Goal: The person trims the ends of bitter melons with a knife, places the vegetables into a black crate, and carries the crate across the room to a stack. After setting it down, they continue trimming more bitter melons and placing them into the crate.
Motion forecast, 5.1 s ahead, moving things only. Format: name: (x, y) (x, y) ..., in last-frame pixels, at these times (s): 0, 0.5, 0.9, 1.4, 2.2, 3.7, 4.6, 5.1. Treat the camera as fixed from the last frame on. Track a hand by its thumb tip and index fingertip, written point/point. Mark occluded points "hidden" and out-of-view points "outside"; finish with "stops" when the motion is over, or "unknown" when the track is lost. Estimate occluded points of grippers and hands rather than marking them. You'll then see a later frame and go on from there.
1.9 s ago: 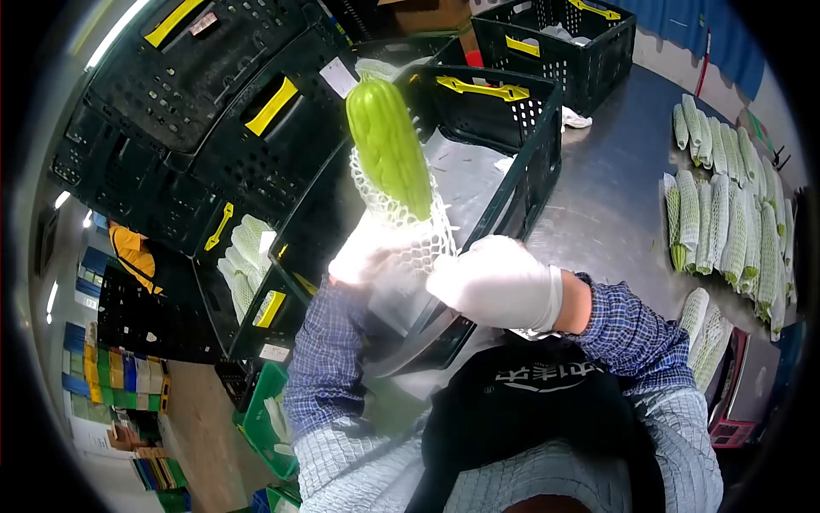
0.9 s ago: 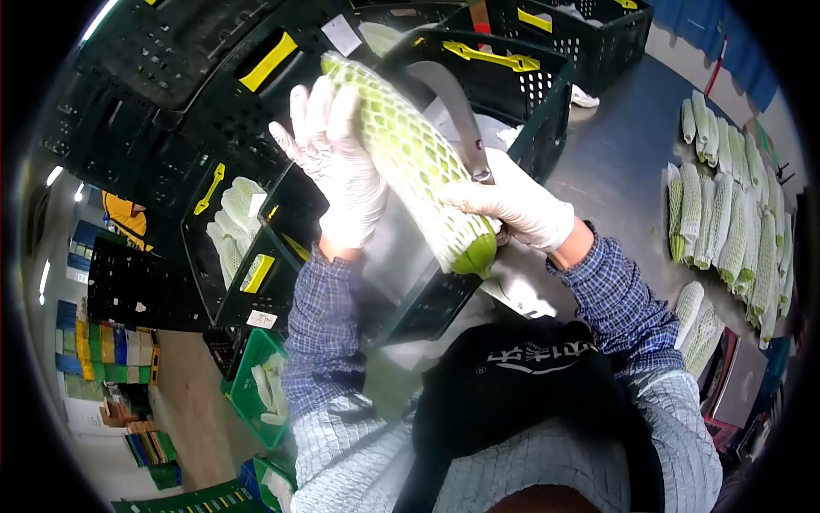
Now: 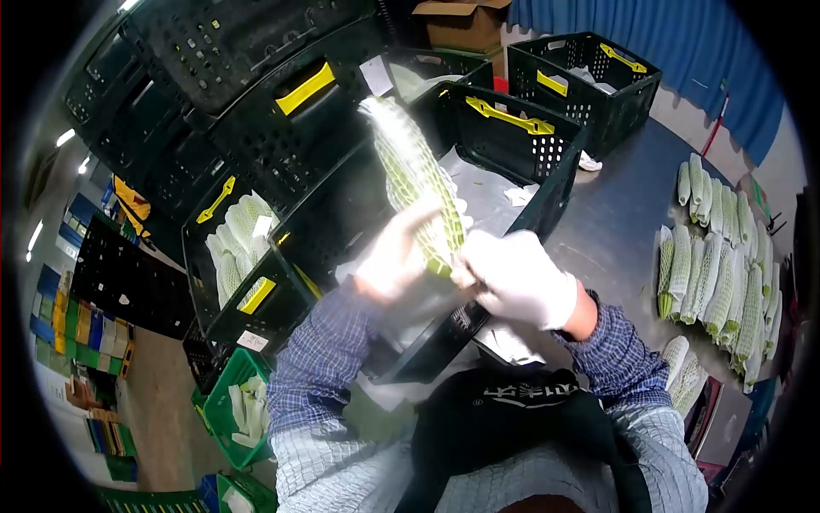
bitter melon in white foam net: (416, 186) (471, 179) (469, 183) (398, 185) (486, 198) (713, 384) (695, 382) (695, 382)
bitter melon in white foam net: hidden hidden hidden hidden hidden hidden (469, 288) (410, 190)
curved knife: (455, 321) (502, 287) (497, 300) (445, 349) (491, 308) hidden (686, 332) (668, 328)
left hand: (434, 202)/(450, 187) (487, 254)/(487, 201) (474, 268)/(480, 197) (420, 261)/(454, 208) (456, 242)/(447, 187) (448, 198)/(443, 194) (459, 317)/(452, 279) (410, 200)/(413, 192)
right hand: (471, 278)/(469, 272) (518, 211)/(513, 181) (535, 217)/(521, 198) (468, 295)/(443, 285) (518, 262)/(511, 251) (696, 399)/(707, 394) (681, 341)/(689, 321) (661, 335)/(665, 311)

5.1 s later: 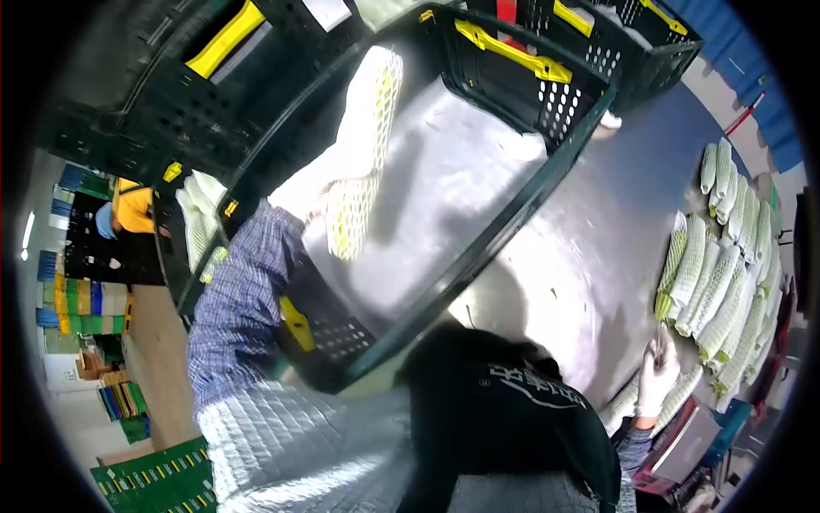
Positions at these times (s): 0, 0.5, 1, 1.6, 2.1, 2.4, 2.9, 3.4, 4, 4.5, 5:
bitter melon in white foam net: (364, 151) (447, 209) (378, 217) (366, 215) (411, 220) (369, 260) (338, 167) (411, 206) (425, 192) (456, 270) (466, 236)
curved knife: (659, 349) (415, 283) (320, 394) (461, 160) (577, 86) (419, 174) (402, 279) (451, 280) hidden hidden (525, 391)
left hand: (359, 168)/(371, 150) (431, 291)/(424, 173) (360, 281)/(390, 214) (350, 291)/(386, 204) (393, 345)/(415, 182) (364, 197)/(341, 156) (355, 239)/(391, 170) (437, 313)/(447, 191) (418, 257)/(396, 150) (364, 223)/(364, 188) (409, 224)/(389, 174)
right hand: (650, 353)/(662, 329) (473, 264)/(530, 119) (381, 360)/(327, 339) (548, 191)/(537, 87) (563, 127)/(562, 116) (398, 308)/(361, 235) (414, 279)/(381, 218) (491, 203)/(521, 123) (407, 327)/(356, 270) (413, 297)/(388, 269) (528, 331)/(515, 321)

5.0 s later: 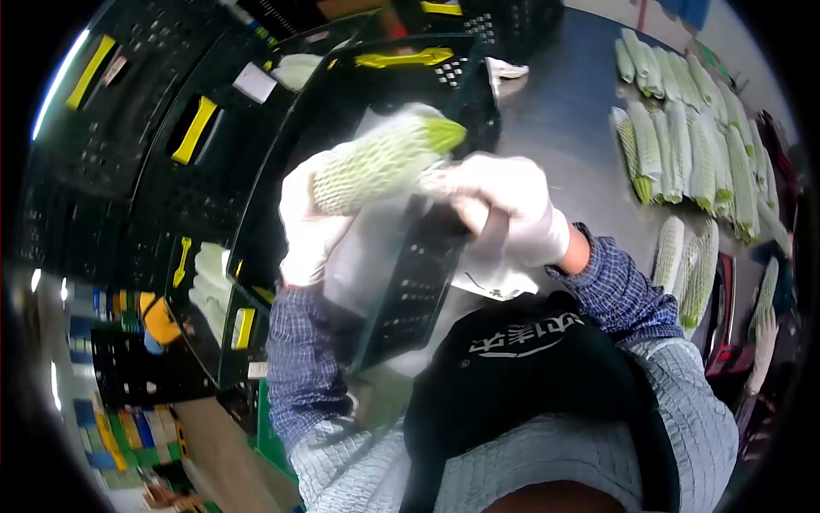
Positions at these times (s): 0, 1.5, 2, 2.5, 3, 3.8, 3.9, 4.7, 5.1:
black crate with white paper liner: (372, 192) (372, 192) (333, 233) (350, 229) (355, 264) (369, 413) (375, 433) outside outside
left hand: (361, 190)/(330, 157) (556, 321)/(552, 284) (299, 318)/(278, 316) (315, 300)/(303, 296) (291, 397)/(289, 384) (351, 501)/(352, 484) (363, 509)/(358, 498) outside outside
right hand: (458, 195)/(431, 181) (606, 245)/(613, 220) (575, 215)/(581, 210) (493, 10)/outside (387, 86)/(394, 86) (363, 293)/(372, 290) (365, 327)/(351, 301) (267, 471)/(269, 471) (260, 493)/(263, 491)

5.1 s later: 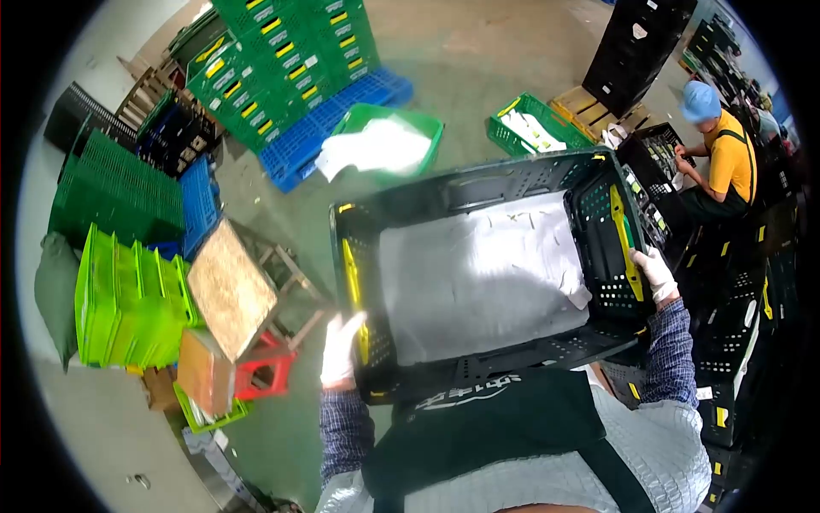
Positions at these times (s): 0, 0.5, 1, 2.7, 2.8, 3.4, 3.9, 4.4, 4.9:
black crate with white paper liner: (487, 276) (475, 162) (498, 81) (430, 59) (432, 64) stops
left hand: (359, 316)/(358, 308) (361, 165)/(364, 172) (406, 74)/(408, 76) (385, 86)/(385, 91) (400, 90)/(401, 95) (440, 96)/(440, 103) (504, 183)/(504, 182) (522, 166)/(521, 166) (522, 195)/(523, 195)
right hand: (629, 252)/(626, 253) (616, 188)/(613, 193) (606, 102)/(605, 107) (444, 72)/(447, 77) (451, 80)/(453, 84) (434, 68)/(434, 71) (424, 118)/(427, 123) (379, 180)/(382, 183) (431, 290)/(436, 290)

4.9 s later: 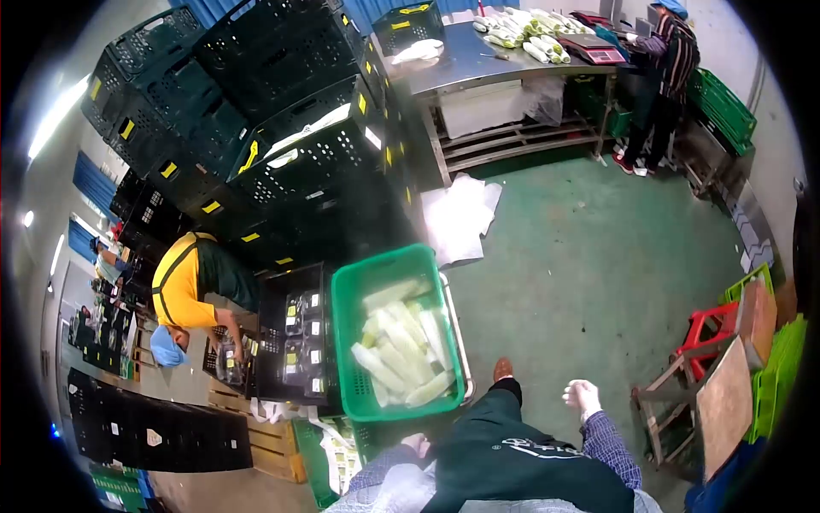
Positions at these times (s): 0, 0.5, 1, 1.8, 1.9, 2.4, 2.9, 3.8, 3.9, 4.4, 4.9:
wooden stool: (702, 408) (702, 408) (702, 408) (702, 408) (702, 408) (702, 408) (694, 428) (665, 389) (659, 372) (586, 309) (524, 269)
left hand: (427, 439)/(425, 438) (453, 325)/(458, 327) (474, 242)/(477, 248) (533, 196)/(532, 200) (552, 203)/(551, 205) (689, 321)/(690, 321) (674, 407)/(694, 410) (623, 347)/(644, 360) (610, 321)/(637, 341) (572, 257)/(555, 272) (552, 241)/(531, 241)
right hand: (575, 385)/(570, 385) (571, 257)/(567, 261) (557, 182)/(555, 187) (596, 262)/(590, 266) (611, 281)/(607, 281) (546, 395)/(546, 395) (577, 227)/(578, 226) (582, 159)/(582, 160) (587, 158)/(587, 160) (602, 154)/(602, 156) (573, 134)/(572, 136)

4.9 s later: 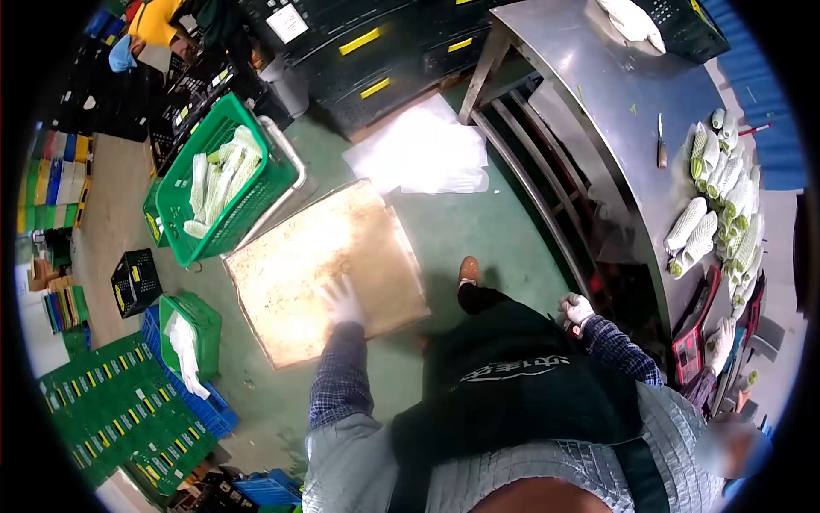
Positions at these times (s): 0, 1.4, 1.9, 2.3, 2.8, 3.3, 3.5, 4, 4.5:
wooden stool: (325, 272) (376, 195) (381, 166) (383, 162) (377, 158) (381, 165) (381, 165) (381, 165) hidden
black crate full of netted melons: outside outside outside outside outside outside (303, 10) (311, 24) (328, 64)
left hand: (352, 302)/(342, 276) (426, 228)/(402, 200) (417, 113)/(397, 100) outside outside outside outside outside (377, 119)/(370, 117)
right hand: (559, 303)/(557, 302) (485, 203)/(488, 204) (474, 119)/(473, 119) (475, 98)/(474, 100) (483, 132)/(481, 136) outside outside outside (408, 30)/(409, 20)

